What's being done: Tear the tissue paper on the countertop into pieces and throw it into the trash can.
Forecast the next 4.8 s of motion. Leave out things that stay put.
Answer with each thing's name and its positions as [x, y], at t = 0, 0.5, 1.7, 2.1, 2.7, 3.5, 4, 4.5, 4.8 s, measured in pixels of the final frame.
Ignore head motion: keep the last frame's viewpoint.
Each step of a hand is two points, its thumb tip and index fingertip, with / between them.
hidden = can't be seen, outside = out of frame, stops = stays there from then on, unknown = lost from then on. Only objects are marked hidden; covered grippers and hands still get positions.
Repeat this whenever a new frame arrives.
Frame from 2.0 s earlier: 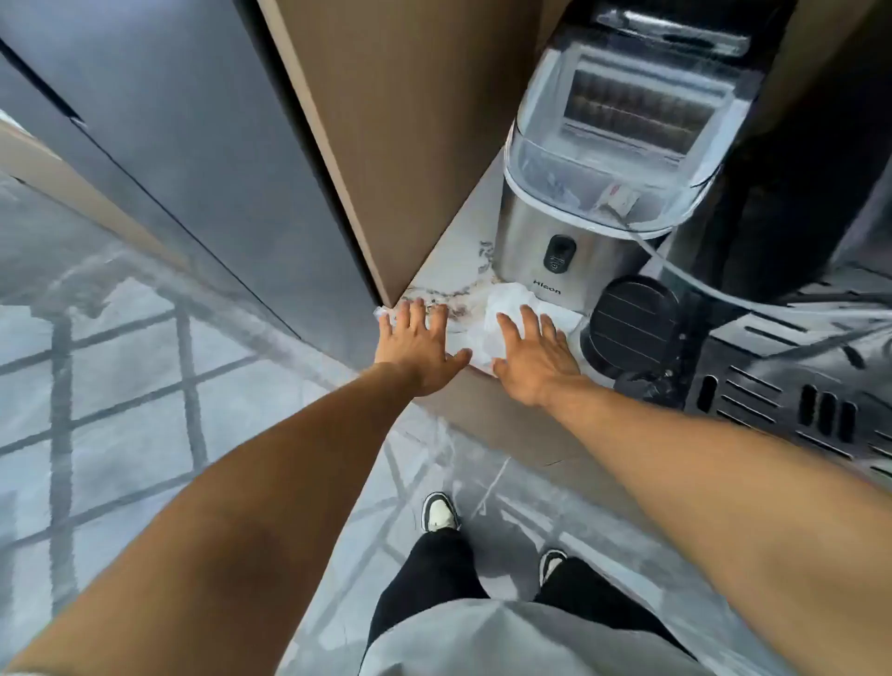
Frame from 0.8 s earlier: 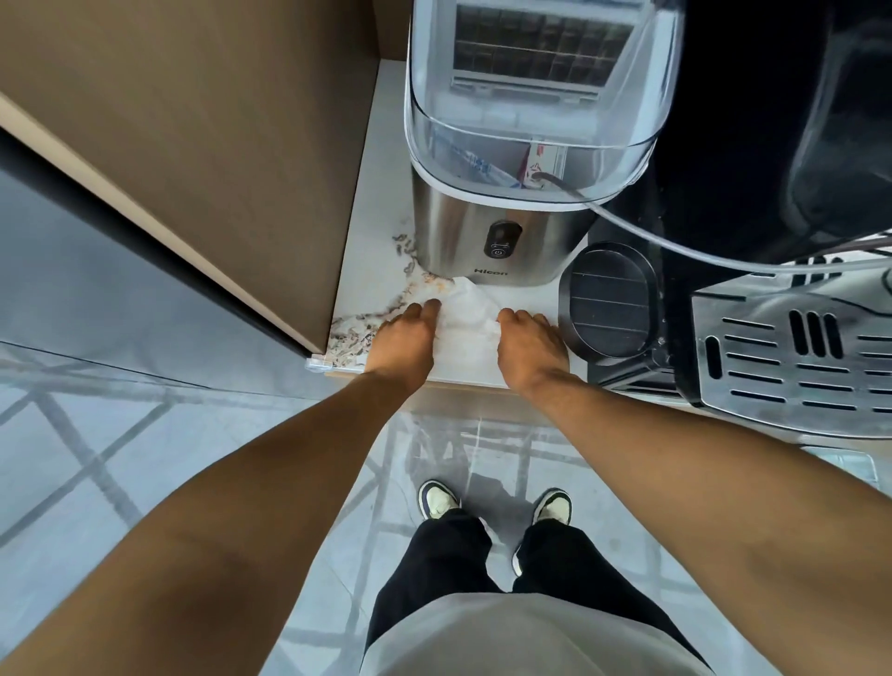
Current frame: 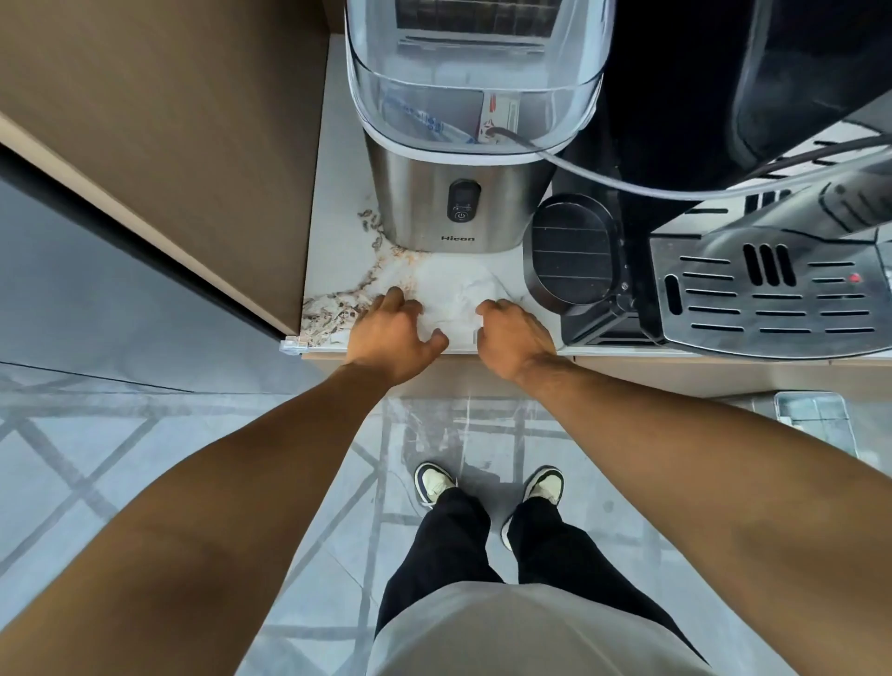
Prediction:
white tissue paper: [457, 307] [451, 320] [731, 486] outside outside outside [845, 450] [783, 433] [777, 432]
small white tissue scrap: hidden hidden [773, 504] outside outside outside outside [813, 445] [799, 444]
left hand: [438, 332]/[414, 315] [407, 322]/[414, 300] [758, 500]/[748, 483] outside outside outside [886, 455]/[879, 453] [813, 430]/[802, 427] [815, 429]/[795, 423]
right hand: [487, 329]/[485, 313] [497, 331]/[490, 316] [837, 548]/[821, 534] outside outside outside outside [845, 438]/[840, 435] [832, 438]/[835, 428]

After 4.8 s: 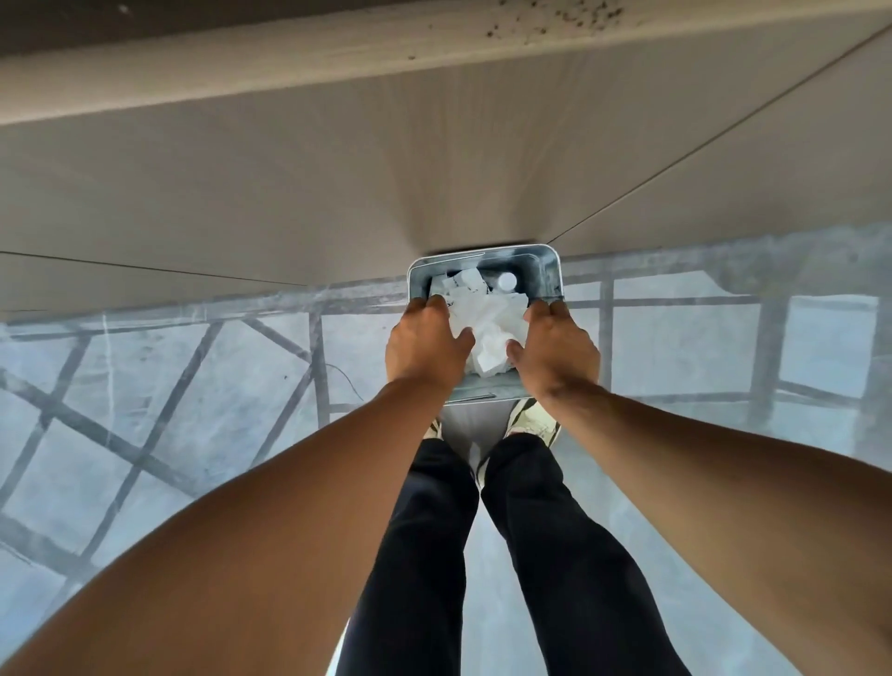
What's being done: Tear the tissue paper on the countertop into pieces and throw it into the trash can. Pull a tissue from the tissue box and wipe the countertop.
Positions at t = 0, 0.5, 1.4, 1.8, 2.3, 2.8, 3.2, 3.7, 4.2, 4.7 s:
left hand: [466, 328]/[443, 317] [482, 370]/[434, 303] unknown
right hand: [513, 339]/[533, 317] [496, 370]/[534, 284] unknown

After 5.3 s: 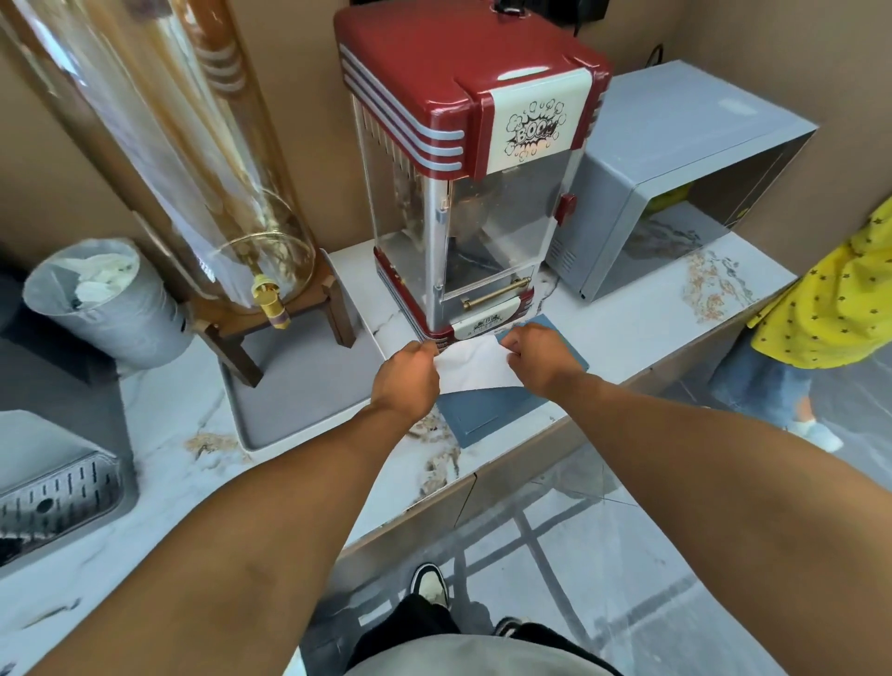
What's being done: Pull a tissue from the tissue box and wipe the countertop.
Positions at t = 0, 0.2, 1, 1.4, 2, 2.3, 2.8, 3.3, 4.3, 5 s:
white rectangular tissue sheet: [475, 364] [447, 384] [195, 565] [30, 618] [8, 611] [26, 607] outside outside outside outside
left hand: [423, 370]/[429, 358] [390, 396]/[395, 383] [78, 622]/[97, 576] outside outside outside outside outside outside outside
right hand: [518, 353]/[512, 365] [491, 374]/[485, 388] [257, 516]/[241, 507] [109, 564]/[94, 552] [82, 565]/[57, 571] [94, 565]/[80, 566] [51, 560]/[62, 554] outside/[14, 591] [0, 627]/outside [9, 623]/outside

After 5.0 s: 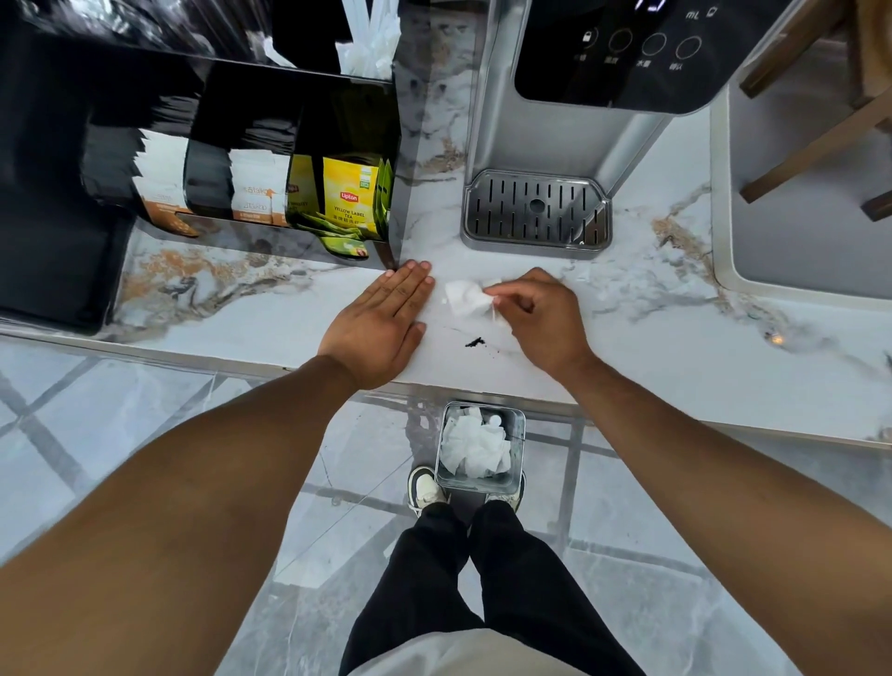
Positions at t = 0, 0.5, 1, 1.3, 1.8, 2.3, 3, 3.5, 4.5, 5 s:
white rectangular tissue sheet: [467, 298] [445, 321] [461, 351] [503, 298] [499, 385] [462, 301] [498, 410] [454, 276] [507, 353] [455, 262]
right hand: [500, 296]/[488, 287] [472, 303]/[456, 304] [489, 332]/[474, 329] [540, 306]/[524, 292] [538, 398]/[516, 386] [499, 299]/[481, 291] [526, 402]/[504, 399] [484, 280]/[468, 270] [536, 368]/[526, 349] [486, 272]/[471, 256]

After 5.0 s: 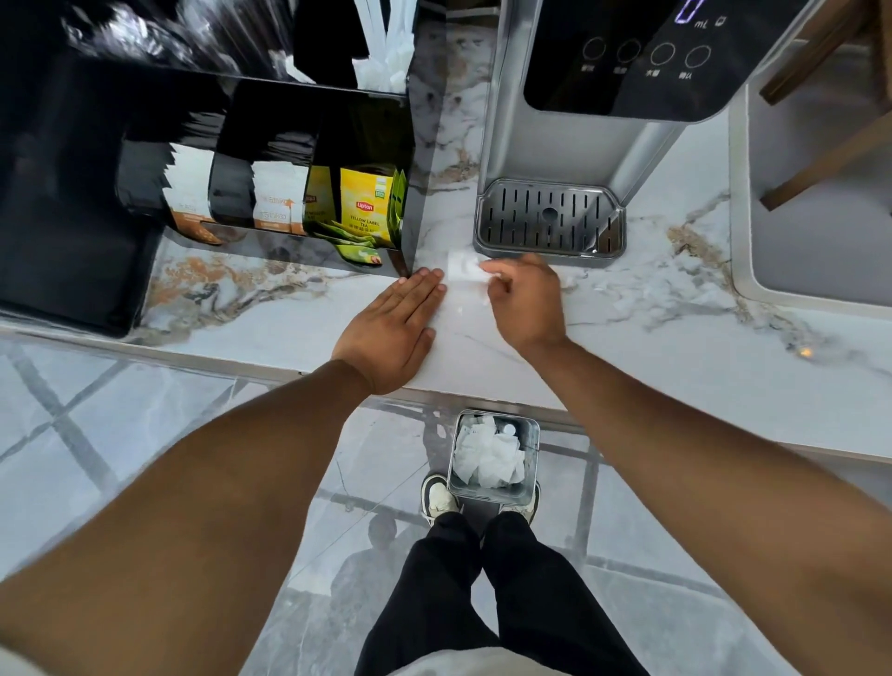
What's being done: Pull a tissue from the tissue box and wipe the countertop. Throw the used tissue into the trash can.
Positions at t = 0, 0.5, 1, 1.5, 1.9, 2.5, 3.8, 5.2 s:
white rectangular tissue sheet: [467, 269] [443, 374] [518, 373] [511, 346] [540, 356] [534, 370] [545, 481] [495, 469]
left hand: [430, 326]/[437, 282] [428, 325]/[436, 282] [430, 327]/[434, 282] [458, 331]/[450, 327] [490, 334]/[466, 325] [477, 358]/[475, 353] [481, 484]/[480, 485] [459, 465]/[463, 470]
right hand: [497, 280]/[483, 263] [478, 377]/[451, 369] [540, 375]/[518, 363] [526, 357]/[527, 325] [588, 367]/[613, 348] [582, 377]/[594, 381] [599, 481]/[602, 474] [527, 473]/[524, 477]

